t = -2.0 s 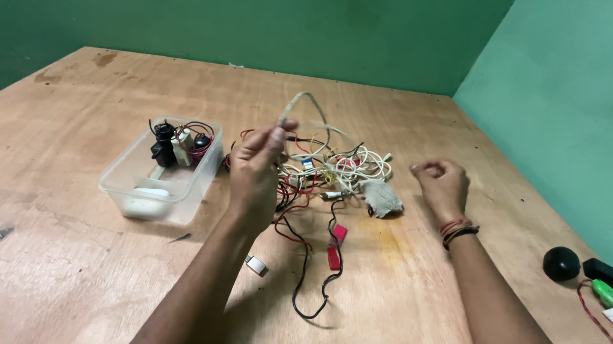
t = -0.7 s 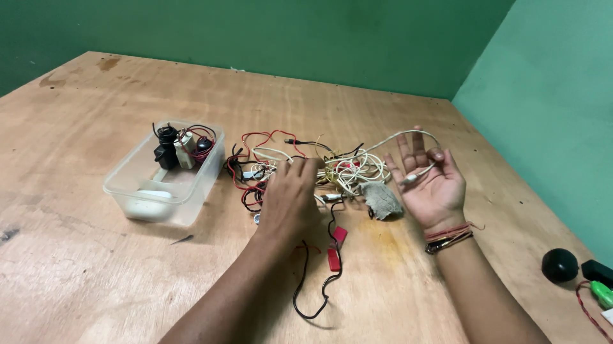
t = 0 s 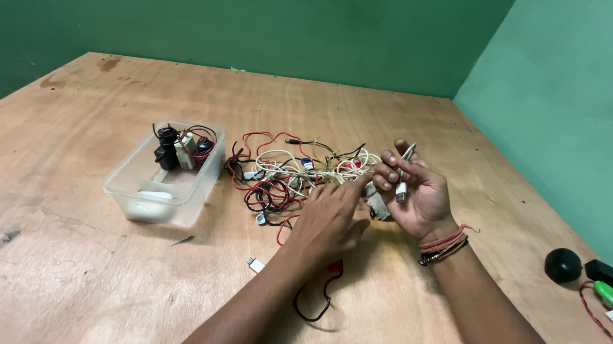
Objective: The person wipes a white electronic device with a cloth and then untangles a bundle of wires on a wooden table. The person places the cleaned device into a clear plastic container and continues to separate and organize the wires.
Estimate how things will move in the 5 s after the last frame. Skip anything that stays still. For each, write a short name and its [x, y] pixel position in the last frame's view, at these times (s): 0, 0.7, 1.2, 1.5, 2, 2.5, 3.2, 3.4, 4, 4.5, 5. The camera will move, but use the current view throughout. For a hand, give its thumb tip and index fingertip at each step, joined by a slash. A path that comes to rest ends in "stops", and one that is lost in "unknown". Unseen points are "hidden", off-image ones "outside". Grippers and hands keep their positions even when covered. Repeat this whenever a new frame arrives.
white USB cable: [404, 164] [400, 168] [343, 188] [352, 183] [352, 182] [354, 190] [347, 188] [344, 191] [339, 186] [333, 193] [334, 207]
left hand: [364, 221]/[363, 182] [336, 189]/[329, 185] [329, 171]/[323, 168] [320, 166]/[316, 164] [340, 202]/[365, 174] [346, 203]/[342, 192] [336, 187]/[326, 184] [331, 190]/[325, 186] [328, 181]/[314, 182] [327, 180]/[316, 183] [314, 189]/[320, 179]
right hand: [403, 161]/[400, 147] [402, 157]/[394, 156] [336, 204]/[341, 201] [351, 178]/[355, 174] [356, 204]/[351, 176] [370, 210]/[346, 163] [361, 184]/[343, 191] [360, 187]/[349, 180] [348, 184]/[345, 182] [347, 188]/[341, 185] [349, 203]/[343, 208]

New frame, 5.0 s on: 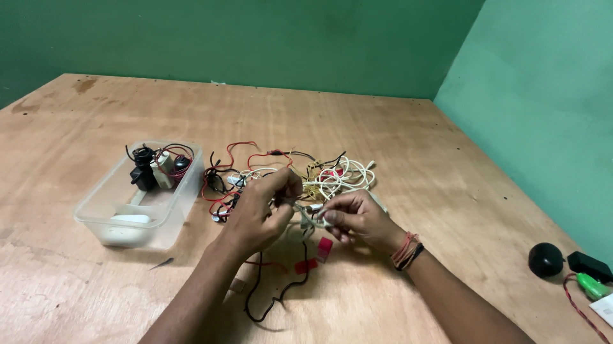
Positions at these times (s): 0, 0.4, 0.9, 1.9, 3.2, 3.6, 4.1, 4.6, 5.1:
white USB cable: [312, 219] [332, 189] [329, 187] [335, 182] [411, 158] [349, 163] [362, 163] [331, 200] [326, 202]
left hand: [289, 203]/[294, 192] [315, 207]/[328, 190] [326, 216]/[325, 210] [316, 209]/[320, 197] [248, 171]/[262, 161] [336, 212]/[326, 164] [318, 206]/[320, 194] [319, 191]/[323, 180] [303, 189]/[311, 175]
right hand: [328, 214]/[323, 219] [354, 185]/[347, 187] [337, 186]/[340, 191] [352, 181]/[347, 181] [416, 164]/[413, 162] [366, 170]/[358, 170] [379, 163]/[375, 163] [334, 193]/[332, 193] [344, 193]/[334, 189]

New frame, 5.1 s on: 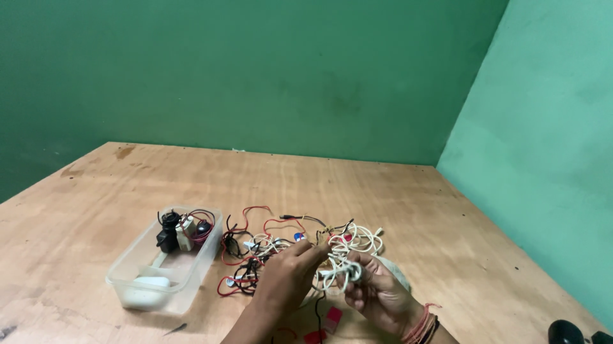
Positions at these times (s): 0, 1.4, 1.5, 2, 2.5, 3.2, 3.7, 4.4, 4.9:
white USB cable: [343, 272] [410, 230] [407, 233] [386, 240] [369, 254] [355, 265] [355, 263] [367, 242] [339, 281]
left hand: [322, 258]/[329, 245] [304, 239]/[299, 239] [301, 239]/[298, 241] [287, 222]/[295, 213] [293, 227]/[295, 232] [301, 232]/[294, 233] [310, 254]/[314, 252] [339, 285]/[336, 278] [338, 277]/[339, 267]
right hand: [360, 263]/[351, 259] [418, 235]/[411, 229] [414, 235]/[408, 230] [394, 242]/[395, 240] [377, 249]/[373, 252] [365, 257]/[358, 256] [366, 257]/[359, 257] [379, 246]/[371, 242] [341, 288]/[332, 282]

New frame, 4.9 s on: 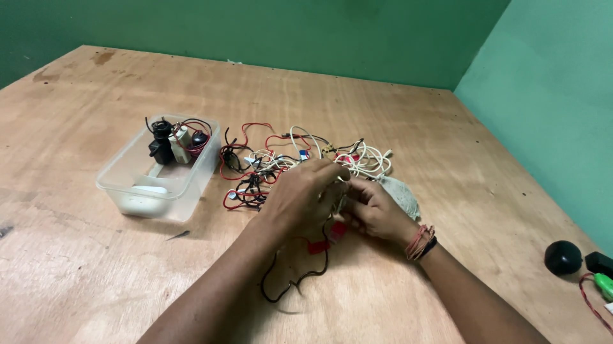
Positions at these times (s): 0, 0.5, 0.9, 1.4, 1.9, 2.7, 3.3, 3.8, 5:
white USB cable: [341, 191] [348, 181] [348, 172] [345, 169] [345, 166] [360, 166] [329, 195] [332, 184] [360, 166]
left hand: [340, 186]/[342, 176] [339, 193]/[348, 167] [342, 177]/[330, 176] [342, 177]/[333, 176] [345, 181]/[335, 196] [354, 202]/[344, 205] [325, 158]/[325, 155] [323, 187]/[325, 184] [325, 173]/[332, 167]
right hand: [342, 199]/[332, 193] [360, 179]/[347, 174] [356, 176]/[348, 176] [355, 177]/[347, 176] [355, 174]/[358, 175] [367, 160]/[373, 165] [343, 194]/[345, 196] [349, 186]/[334, 176] [366, 161]/[367, 159]

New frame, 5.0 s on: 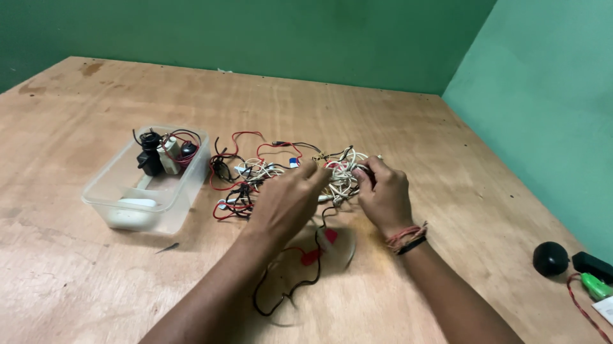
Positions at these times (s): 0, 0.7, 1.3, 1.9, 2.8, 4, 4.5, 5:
white USB cable: [351, 175] [351, 201] [370, 159] [412, 146] [365, 160] [342, 182] [334, 184] [337, 185]
left hand: [316, 183]/[323, 177] [329, 192]/[334, 178] [339, 235]/[357, 178] [293, 170]/[290, 168] [332, 200]/[333, 195] [331, 200]/[337, 172] [336, 190]/[319, 188] [331, 174]/[322, 196]
right hand: [356, 170]/[357, 168] [370, 199]/[348, 210] [386, 167]/[377, 165] [420, 150]/[413, 151] [380, 162]/[373, 159] [358, 188]/[340, 177] [349, 192]/[333, 195] [338, 195]/[334, 186]

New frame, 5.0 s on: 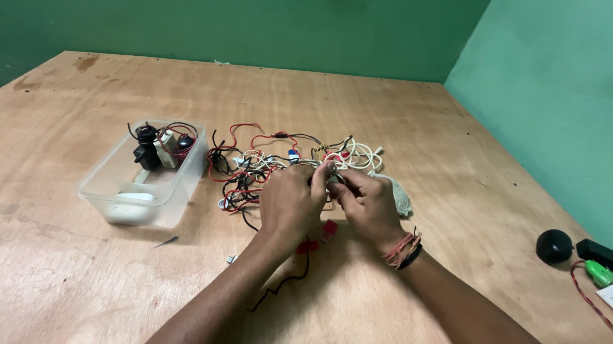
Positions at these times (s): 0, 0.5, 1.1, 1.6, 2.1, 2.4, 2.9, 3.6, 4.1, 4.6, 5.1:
white USB cable: [334, 175] [343, 173] [323, 200] [346, 156] [393, 136] [444, 138] [473, 135] [401, 131] [401, 129] [413, 125] [362, 165]
tangled bundle of wires: [285, 165] [285, 165] [285, 165] [285, 165] [285, 165] [300, 169] [304, 167] [281, 167] stops
left hand: [328, 164]/[319, 186] [333, 184]/[323, 195] [317, 161]/[318, 153] [327, 196]/[327, 194] [321, 201]/[317, 190] [284, 178]/[283, 176] [283, 186]/[283, 169] [334, 196]/[340, 156] [340, 181]/[343, 171] [342, 170]/[337, 165] [353, 183]/[352, 174]
right hand: [335, 184]/[331, 176] [346, 167]/[345, 170] [333, 205]/[332, 209] [356, 165]/[347, 167] [397, 148]/[386, 153] [439, 149]/[429, 150] [461, 146]/[452, 147] [404, 146]/[386, 147] [404, 138]/[396, 145] [412, 135]/[410, 143] [368, 164]/[371, 163]

